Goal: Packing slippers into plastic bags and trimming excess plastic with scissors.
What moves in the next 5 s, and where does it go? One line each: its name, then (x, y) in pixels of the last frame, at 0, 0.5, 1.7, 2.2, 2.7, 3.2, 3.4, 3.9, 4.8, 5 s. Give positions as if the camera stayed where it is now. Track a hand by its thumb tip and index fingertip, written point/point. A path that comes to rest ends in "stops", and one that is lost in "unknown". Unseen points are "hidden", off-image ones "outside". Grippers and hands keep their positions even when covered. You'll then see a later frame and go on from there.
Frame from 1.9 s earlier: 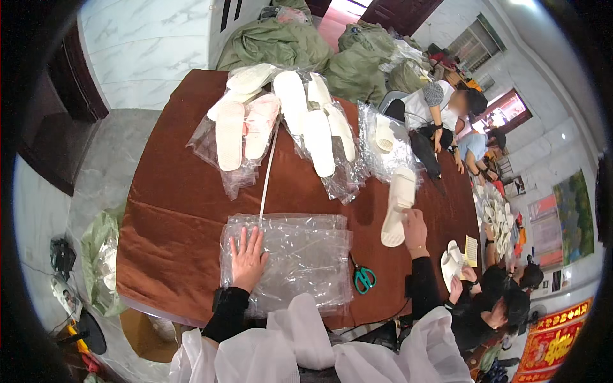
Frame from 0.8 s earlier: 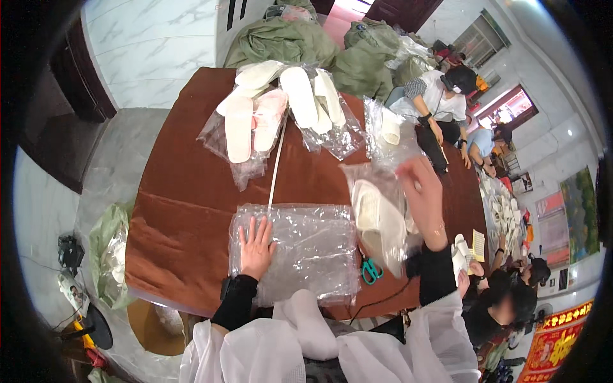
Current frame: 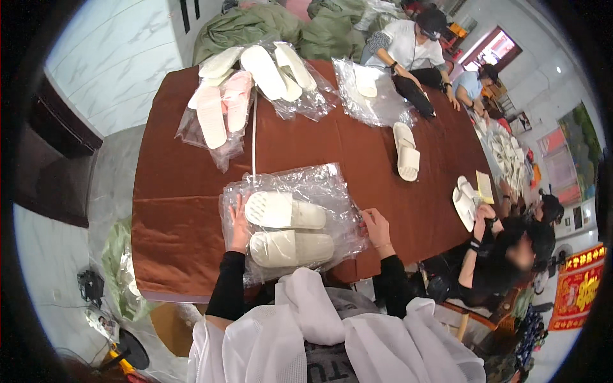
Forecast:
pair of cream slippers: (289, 229) (293, 234) (279, 228) (275, 227) (292, 231) (341, 214) (387, 190) (286, 220) stops
clear plastic bag: (302, 231) (303, 232) (294, 226) (289, 227) (286, 228) (295, 229) (290, 224) stops
left hand: (260, 215)/(257, 198) (248, 216)/(247, 199) (233, 216)/(237, 211) (239, 215)/(240, 205) (225, 218)/(223, 202) (240, 229)/(235, 214) (241, 231)/(232, 216) (237, 230)/(231, 216) (305, 247)/(299, 229) (305, 243)/(296, 227)
right hand: (365, 212)/(365, 215) (370, 215)/(369, 216) (316, 223)/(306, 220) (293, 240)/(284, 237) (305, 244)/(298, 241) (355, 220)/(347, 213) (397, 198)/(393, 191) (296, 235)/(289, 228) (365, 230)/(370, 214) (369, 228)/(375, 214)

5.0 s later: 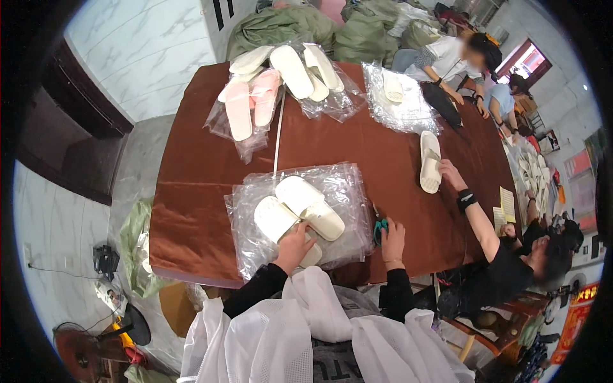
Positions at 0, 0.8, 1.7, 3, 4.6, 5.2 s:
teal-handled scissors: (380, 224) (377, 231) (328, 220) (376, 223) stops
pair of pink slippers: (250, 104) (250, 104) (250, 104) (250, 104) (291, 213) (289, 214)
clear plastic bag: (247, 123) (247, 123) (247, 123) (247, 123) (301, 212) (298, 216)
left hand: (314, 240)/(307, 223) (316, 240)/(312, 234) (310, 236)/(309, 234) (186, 257)/(172, 249) (162, 226)/(138, 185) unknown
right hand: (381, 232)/(388, 218) (380, 241)/(388, 226) (331, 233)/(332, 211) (366, 176)/(367, 163) (333, 178)/(326, 172) (437, 333)/(409, 340)

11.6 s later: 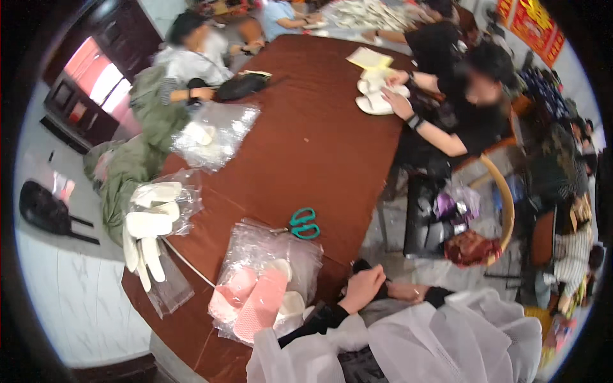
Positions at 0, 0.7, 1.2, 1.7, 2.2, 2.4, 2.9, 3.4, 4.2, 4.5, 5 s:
left hand: (383, 275)/(377, 276) (365, 290)/(373, 285) (366, 282)/(367, 279) (309, 334)/(310, 330) (358, 370)/(354, 368) (349, 365)/(345, 362) (318, 346)/(331, 339) (311, 329)/(323, 325) (310, 321)/(321, 318) (310, 323)/(319, 321) (317, 352)/(325, 351)
right hand: (389, 298)/(383, 293) (368, 303)/(366, 303) (409, 293)/(404, 289) (392, 249)/(386, 247) (310, 299)/(302, 302) (311, 303)/(302, 306) (315, 299)/(304, 301) (315, 310)/(307, 312) (313, 312)/(311, 311) (314, 321)/(311, 318) (334, 356)/(333, 355)

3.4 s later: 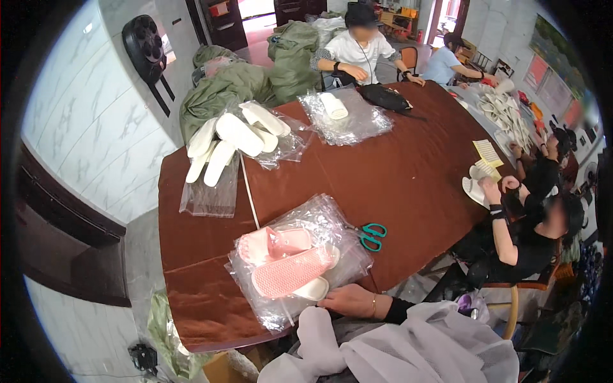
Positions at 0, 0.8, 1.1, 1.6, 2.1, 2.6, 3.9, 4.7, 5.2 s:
pair of pink slippers: (284, 261) (284, 261) (284, 261) (284, 261) (284, 261) (286, 260) (293, 236) (307, 276) (305, 276)
clear plastic bag: (295, 259) (295, 259) (295, 259) (295, 259) (295, 259) (295, 259) (305, 225) (322, 271) (321, 268)
left hand: (304, 320)/(313, 325) (309, 314)/(316, 318) (307, 315)/(313, 320) (284, 343)/(290, 346) (255, 349)/(251, 349) outside (191, 274)/(177, 255) (269, 275)/(271, 276) (247, 275)/(246, 268)
right hand: (332, 307)/(324, 303) (326, 308)/(324, 306) (315, 316)/(314, 312) (294, 356)/(293, 355) (304, 323)/(302, 324) (340, 267)/(331, 266) (317, 214)/(310, 205) (369, 250)/(375, 247) (385, 217)/(375, 216)

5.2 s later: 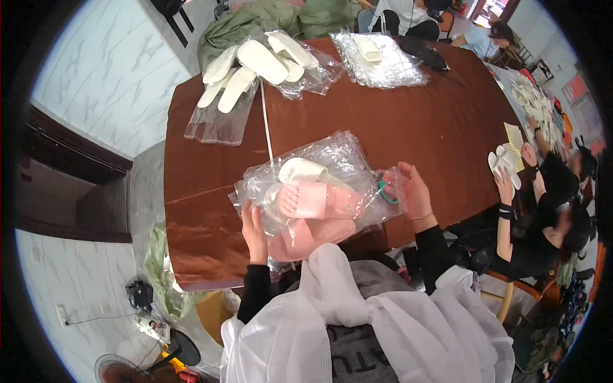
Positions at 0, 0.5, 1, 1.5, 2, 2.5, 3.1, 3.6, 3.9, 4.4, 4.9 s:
teal-handled scissors: (387, 189) (387, 189) (387, 189) (387, 189) (387, 189) (387, 189) (387, 189) (383, 181) (387, 182) (317, 198) (309, 202)
pair of pink slippers: (316, 216) (319, 215) (315, 217) (312, 200) (325, 202) (424, 158) (320, 199) stops
clear plastic bag: (333, 211) (327, 213) (325, 213) (320, 205) (315, 206) (313, 198) (306, 200) stops
left hand: (253, 209)/(252, 202) (270, 228)/(272, 227) (269, 225)/(275, 220) (264, 234)/(268, 232) (282, 222)/(278, 204) (288, 212)/(274, 198) (285, 216)/(269, 201) (286, 204)/(276, 196) (286, 202)/(281, 197) (280, 201)/(278, 202) (276, 205)/(275, 207)
right hand: (410, 168)/(399, 165) (356, 204)/(352, 192) (346, 229)/(342, 225) (353, 208)/(348, 199) (357, 202)/(352, 194) (451, 162)/(448, 159) (347, 190)/(351, 183) (392, 195)/(393, 180) (391, 192)/(394, 171) (325, 205)/(314, 185) (323, 199)/(314, 187)

